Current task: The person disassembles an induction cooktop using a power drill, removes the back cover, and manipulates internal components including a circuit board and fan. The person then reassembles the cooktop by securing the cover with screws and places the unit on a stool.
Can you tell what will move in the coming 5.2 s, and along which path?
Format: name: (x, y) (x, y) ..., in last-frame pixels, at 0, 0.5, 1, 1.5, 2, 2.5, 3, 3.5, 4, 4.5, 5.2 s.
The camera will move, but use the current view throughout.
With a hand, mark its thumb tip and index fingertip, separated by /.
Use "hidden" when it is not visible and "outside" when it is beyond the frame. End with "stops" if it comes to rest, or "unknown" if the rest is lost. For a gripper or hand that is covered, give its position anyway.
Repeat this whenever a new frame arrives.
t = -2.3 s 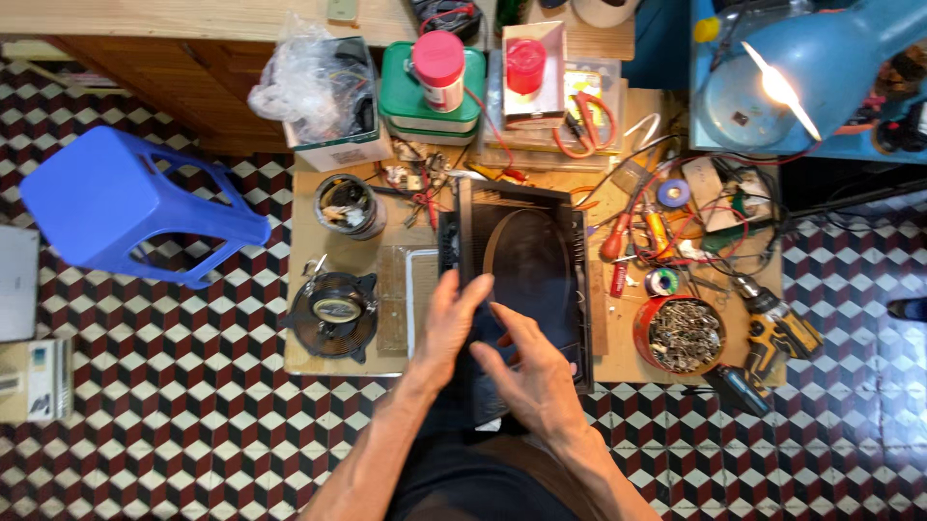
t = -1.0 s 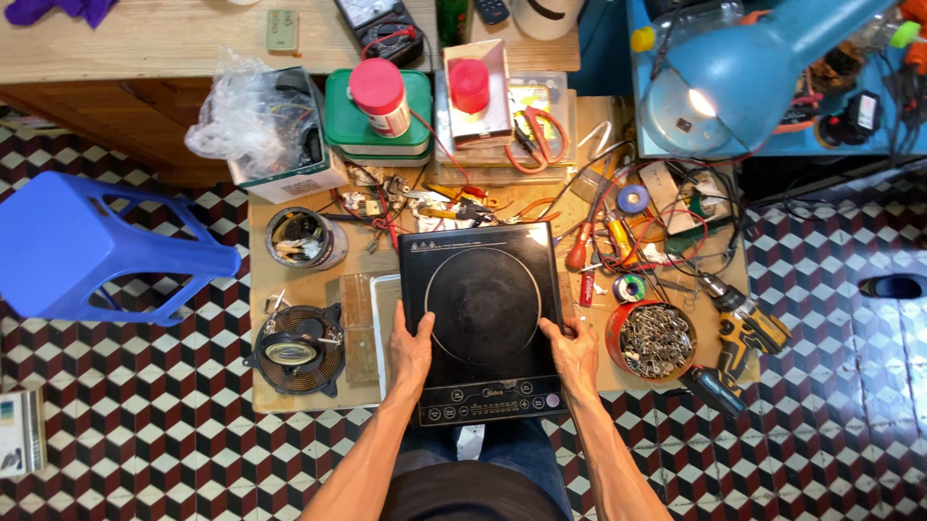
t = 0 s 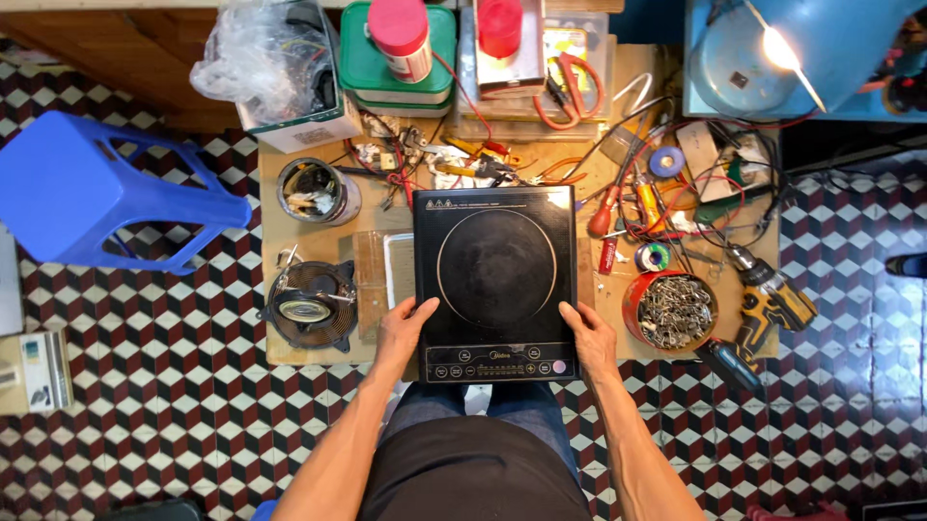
black induction cooktop: (495, 284) (488, 286) (535, 249) (500, 312) (485, 286) (480, 289) (469, 296) (469, 281) (476, 275) (484, 278) (493, 282)
yellow and black cordless drill: (768, 301) (768, 301) (768, 301) (768, 301) (768, 301) (768, 301) (768, 301) (768, 301) (842, 328) (491, 254) (435, 232)
left hand: (434, 304)/(430, 301) (448, 287)/(444, 284) (502, 312)/(498, 243) (484, 395)/(520, 359) (465, 367)/(498, 332) (414, 279)/(381, 272) (414, 291)/(386, 285) (447, 333)/(418, 325) (393, 271)/(368, 269) (416, 238)/(384, 234) (424, 239)/(390, 236)
right hand: (564, 309)/(570, 304) (553, 302)/(546, 304) (543, 270)/(520, 275) (584, 327)/(578, 328) (553, 306)/(563, 292) (556, 310)/(580, 297) (745, 392)/(733, 399) (731, 306)/(741, 306) (806, 348)/(807, 337) (469, 285)/(486, 263) (418, 261)/(436, 237)

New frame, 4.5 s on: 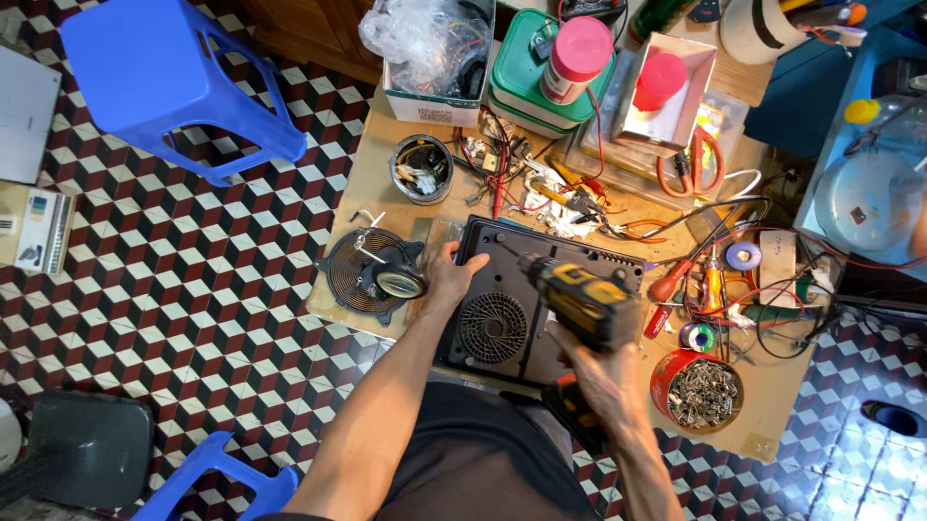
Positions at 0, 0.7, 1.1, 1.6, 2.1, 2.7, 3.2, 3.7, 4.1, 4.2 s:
black induction cooktop: (536, 311) (543, 318) (545, 316) (546, 317) (544, 315) (537, 334) (545, 327) stops
yellow and black cordless drill: (582, 307) (536, 267) (537, 245) (528, 253) (526, 249) (496, 273) (738, 472) outside outside outside
left hand: (491, 254)/(457, 237) (498, 258)/(462, 241) (498, 257)/(464, 244) (499, 256)/(462, 244) (498, 256)/(461, 242) (479, 260)/(472, 236) (543, 300)/(536, 283) (635, 361)/(635, 358) (655, 333)/(648, 331) (654, 328)/(646, 327)
right hand: (557, 330)/(572, 312) (514, 290)/(532, 271) (518, 270)/(530, 250) (514, 278)/(533, 255) (514, 274)/(532, 246) (508, 298)/(524, 261) (705, 481)/(712, 469) outside/(749, 517) outside/(774, 509) outside/(778, 506)

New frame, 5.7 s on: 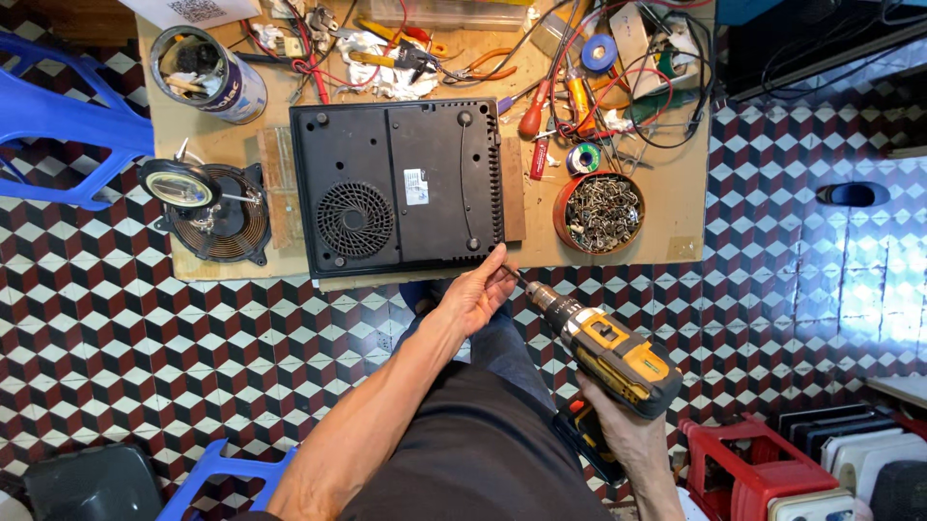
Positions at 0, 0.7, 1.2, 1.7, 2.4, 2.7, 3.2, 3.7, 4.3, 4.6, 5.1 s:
black induction cooktop: (398, 187) (398, 187) (398, 187) (397, 178) (390, 166) (389, 166) (390, 165) (390, 164) (394, 170) stops
yellow and black cordless drill: (616, 359) (569, 319) (544, 272) (536, 256) (540, 221) (540, 220) (540, 218) (538, 219) (612, 224) (605, 214) (593, 210)
left hand: (499, 249)/(505, 261) (494, 249)/(510, 248) (494, 255)/(506, 262) (471, 241)/(468, 258) (472, 223)/(469, 242) (472, 220)/(475, 240) (471, 219)/(468, 240) (471, 219)/(467, 239) (460, 230)/(460, 253) (453, 237)/(449, 258) (450, 237)/(452, 265)
right hand: (584, 386)/(592, 364) (558, 347)/(564, 329) (538, 297)/(551, 286) (537, 281)/(545, 244) (538, 250)/(547, 238) (541, 250)/(552, 240) (537, 243)/(542, 228) (557, 249)/(542, 197) (600, 254)/(606, 243) (592, 245)/(597, 234) (586, 235)/(591, 222)

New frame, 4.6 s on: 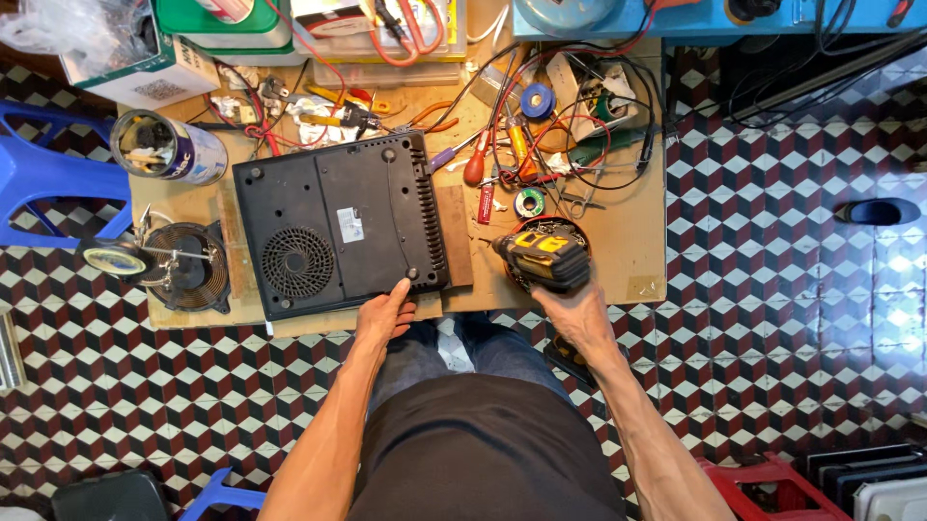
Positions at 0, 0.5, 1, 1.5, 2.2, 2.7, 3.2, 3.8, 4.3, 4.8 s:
yellow and black cordless drill: (547, 259) (537, 254) (591, 299) (589, 306) (580, 296) (575, 295) (561, 289) (461, 296) (293, 349) (287, 324)
left hand: (407, 282)/(409, 301) (403, 282)/(412, 308) (468, 239)/(484, 251) (444, 249)/(461, 241) (412, 243)/(426, 234) (413, 245)/(426, 243) (406, 245)/(419, 244) (341, 259)/(360, 255) (285, 292)/(300, 283) (300, 285)/(318, 272)
right hand: (534, 291)/(542, 279) (528, 281)/(537, 266) (571, 333)/(578, 301) (564, 340)/(567, 305) (557, 336)/(559, 307) (553, 337)/(558, 305) (540, 328)/(542, 293) (455, 336)/(444, 292) (307, 373)/(282, 302) (287, 360)/(286, 287)

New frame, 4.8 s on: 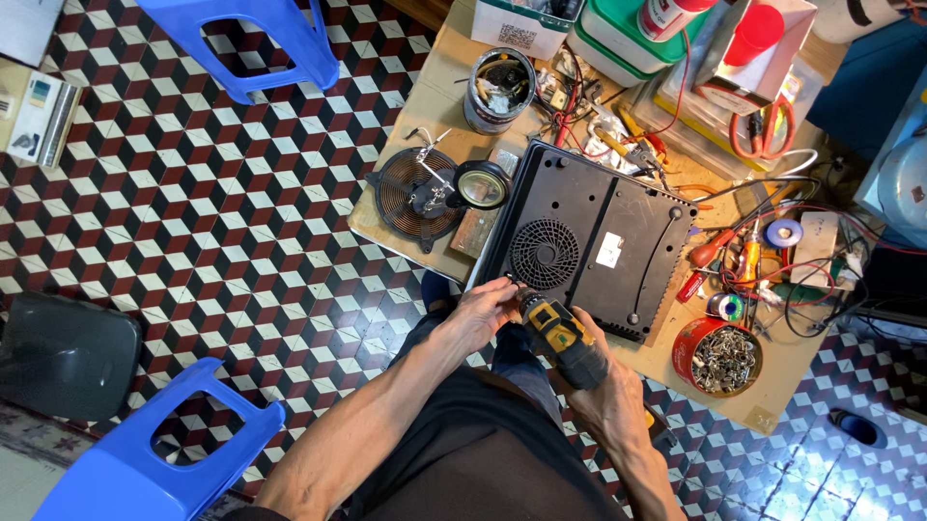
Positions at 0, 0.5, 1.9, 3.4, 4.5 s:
black induction cooktop: (594, 243) (591, 241) (594, 244) (586, 251) (583, 258)
yellow and black cordless drill: (565, 342) (558, 296) (556, 297) (540, 315) (526, 334)
left hand: (514, 284)/(516, 275) (488, 289)/(479, 264) (498, 300)/(481, 268) (494, 300)/(499, 287) (488, 290)/(497, 287)
right hand: (551, 373)/(579, 309) (557, 322)/(567, 309) (553, 324)/(567, 292) (544, 344)/(564, 295) (541, 352)/(548, 301)

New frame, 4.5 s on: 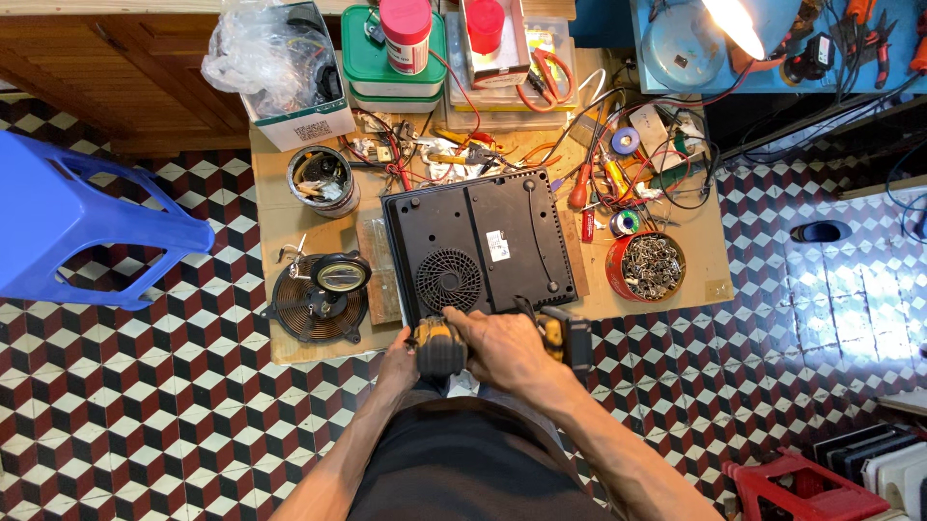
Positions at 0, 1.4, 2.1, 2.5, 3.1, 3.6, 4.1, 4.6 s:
yellow and black cordless drill: (446, 347) (666, 291) (659, 293) (654, 302) (690, 296) (683, 284) (639, 230) (610, 190)
left hand: (418, 326)/(427, 317) (530, 273)/(531, 271) (544, 270)/(541, 269) (540, 274)/(536, 275) (560, 239)/(571, 246) (558, 220)/(569, 222) (535, 190)/(547, 189) (513, 212)/(499, 200)
right hand: (468, 353)/(446, 309) (656, 316)/(660, 298) (654, 315)/(657, 307) (648, 325)/(652, 324) (685, 332)/(681, 317) (671, 306)/(674, 260) (636, 253)/(643, 197) (611, 210)/(613, 201)

